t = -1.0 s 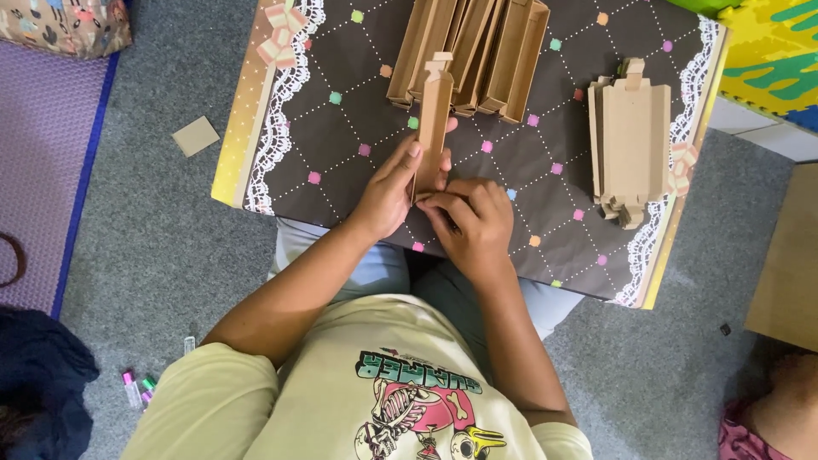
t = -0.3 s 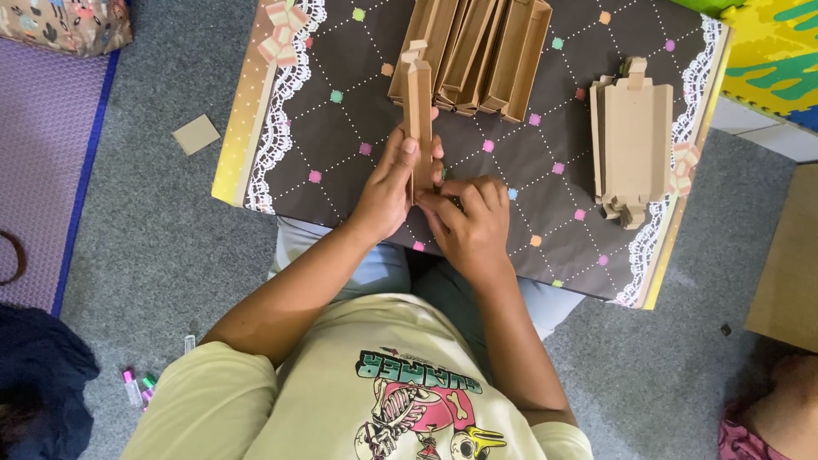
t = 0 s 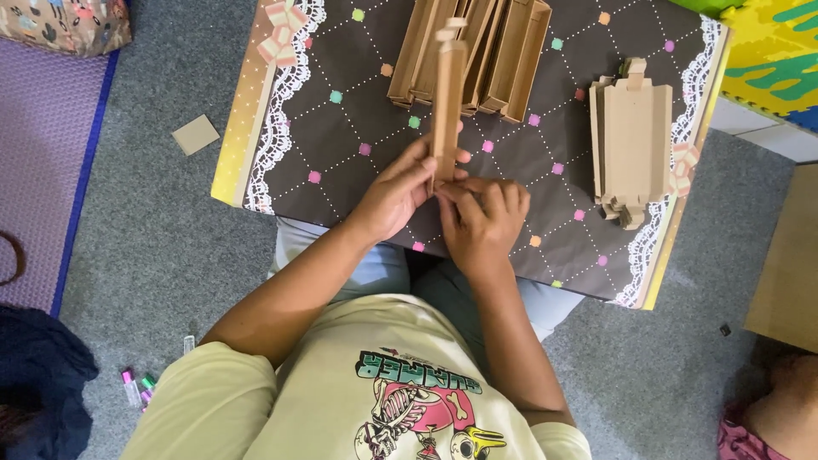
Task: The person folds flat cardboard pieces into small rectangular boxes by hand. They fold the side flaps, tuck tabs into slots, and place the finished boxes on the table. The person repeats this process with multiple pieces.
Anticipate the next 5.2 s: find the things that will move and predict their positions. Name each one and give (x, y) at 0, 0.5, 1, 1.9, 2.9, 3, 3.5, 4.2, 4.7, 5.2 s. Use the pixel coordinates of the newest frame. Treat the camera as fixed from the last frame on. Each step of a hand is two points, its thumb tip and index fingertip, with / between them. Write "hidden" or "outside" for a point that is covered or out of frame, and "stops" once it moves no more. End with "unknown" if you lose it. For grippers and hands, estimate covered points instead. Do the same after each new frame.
narrow brown cardboard box: (447, 112) (450, 113) (412, 177) (425, 219) (427, 224) (425, 224) (403, 216) (397, 163) (395, 176) (420, 213)
left hand: (430, 159)/(448, 128) (442, 167)/(452, 133) (404, 134)/(431, 115) (452, 181)/(469, 191) (467, 183)/(483, 183) (466, 182)/(484, 182) (432, 164)/(485, 153) (353, 113)/(364, 102) (354, 114)/(366, 110) (441, 159)/(448, 153)
right hand: (442, 183)/(446, 187) (433, 190)/(441, 189) (395, 250)/(411, 245) (475, 184)/(465, 172) (470, 181)/(474, 181) (472, 182)/(471, 179) (458, 201)/(457, 173) (411, 232)/(422, 219) (401, 246)/(418, 233) (456, 212)/(468, 166)

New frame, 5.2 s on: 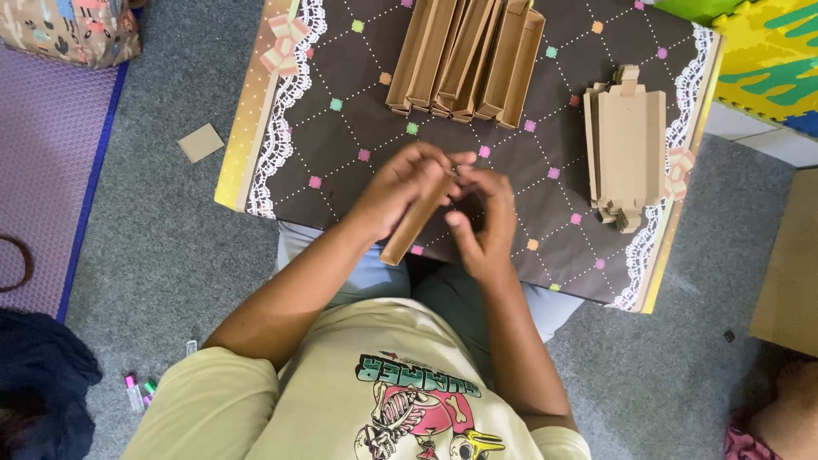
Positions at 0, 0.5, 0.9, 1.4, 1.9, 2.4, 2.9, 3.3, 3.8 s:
narrow brown cardboard box: (418, 217) (416, 229) (410, 225) (415, 227) (418, 232) (402, 186) (424, 151) (421, 145) (415, 144)
left hand: (438, 164)/(445, 158) (458, 194)/(457, 184) (453, 185)/(449, 175) (452, 185)/(458, 182) (454, 193)/(468, 158) (425, 166)/(453, 153) (427, 189)/(451, 136) (412, 154)/(422, 134) (406, 146)/(411, 127)
right hand: (452, 215)/(465, 171) (475, 188)/(470, 194) (445, 207)/(459, 187) (448, 193)/(463, 191) (460, 191)/(465, 193) (460, 192)/(469, 173) (468, 184)/(483, 171) (463, 179)/(473, 171) (459, 179)/(467, 175)

